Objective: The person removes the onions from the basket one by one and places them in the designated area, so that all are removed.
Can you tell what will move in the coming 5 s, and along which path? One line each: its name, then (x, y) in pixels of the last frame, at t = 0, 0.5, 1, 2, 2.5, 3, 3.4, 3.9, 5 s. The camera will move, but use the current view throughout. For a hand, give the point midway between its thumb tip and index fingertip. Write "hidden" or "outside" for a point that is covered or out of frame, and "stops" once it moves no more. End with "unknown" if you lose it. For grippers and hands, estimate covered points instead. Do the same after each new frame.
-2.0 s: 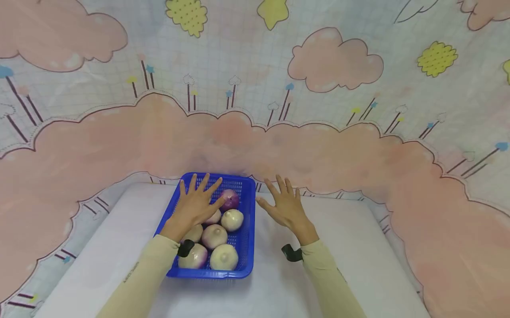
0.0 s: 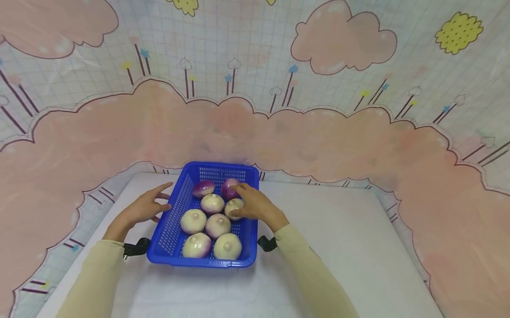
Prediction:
small white peeled onion: (235, 209) (235, 209) (234, 210) (233, 208) (231, 202) (232, 191) (241, 186) (263, 180) (281, 191)
right hand: (225, 199) (223, 204) (222, 213) (222, 207) (221, 200) (225, 193) (235, 188) (257, 182) (274, 190)

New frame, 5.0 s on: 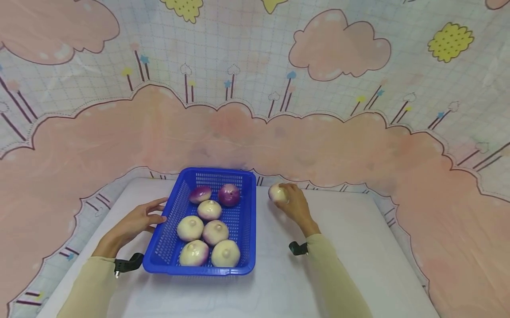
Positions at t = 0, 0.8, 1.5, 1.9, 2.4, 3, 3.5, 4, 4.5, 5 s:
right hand: (272, 194) (269, 198) (270, 194) (272, 186) (269, 183) (257, 188) (242, 193) (226, 211) (218, 237) (216, 250)

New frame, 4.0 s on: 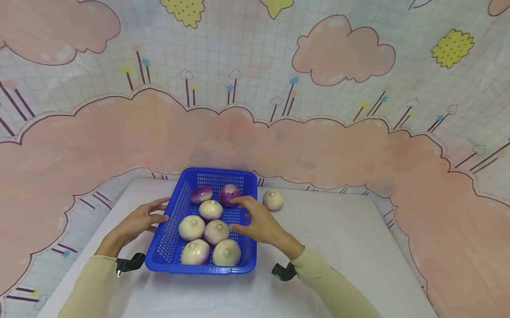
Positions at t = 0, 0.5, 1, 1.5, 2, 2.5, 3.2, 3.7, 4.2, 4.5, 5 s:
white peeled onion: (226, 254) (226, 254) (226, 254) (228, 256) (225, 257) (222, 253) (232, 227) (250, 212) (272, 203) (284, 203) (299, 203)
right hand: (225, 215) (217, 241) (215, 253) (218, 256) (218, 253) (217, 247) (228, 222) (249, 207) (271, 198) (284, 197) (296, 197)

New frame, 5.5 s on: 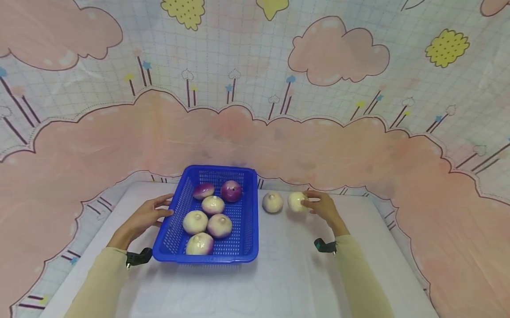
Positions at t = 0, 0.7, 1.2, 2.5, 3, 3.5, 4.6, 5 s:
right hand: (297, 197) (297, 197) (301, 194) (279, 182) (268, 185) (251, 190) (220, 209) (218, 210)

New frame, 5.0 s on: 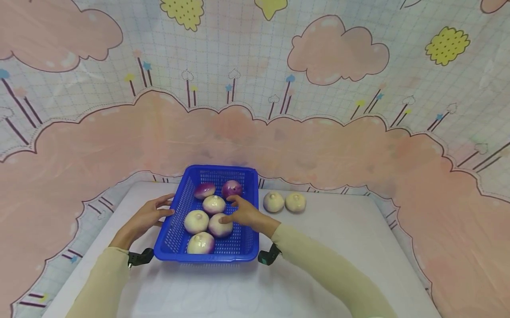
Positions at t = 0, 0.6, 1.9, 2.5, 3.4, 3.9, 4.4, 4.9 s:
purple-tinged white onion: (221, 225) (221, 226) (217, 235) (214, 223) (223, 205) (248, 193) (278, 187) (304, 192)
right hand: (218, 210) (214, 219) (212, 231) (212, 219) (225, 200) (251, 190) (281, 185) (307, 189)

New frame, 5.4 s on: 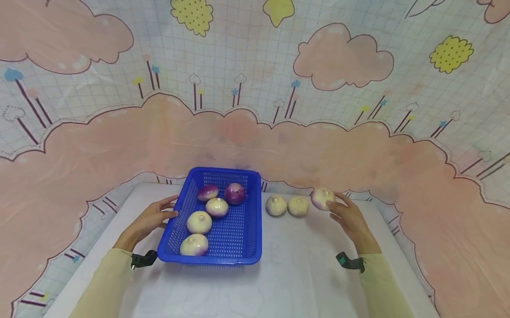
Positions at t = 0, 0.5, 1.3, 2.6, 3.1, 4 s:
purple-tinged white onion: (323, 199) (325, 203) (322, 207) stops
right hand: (325, 198) (326, 201) (323, 206) (325, 208) (310, 206) (275, 195)

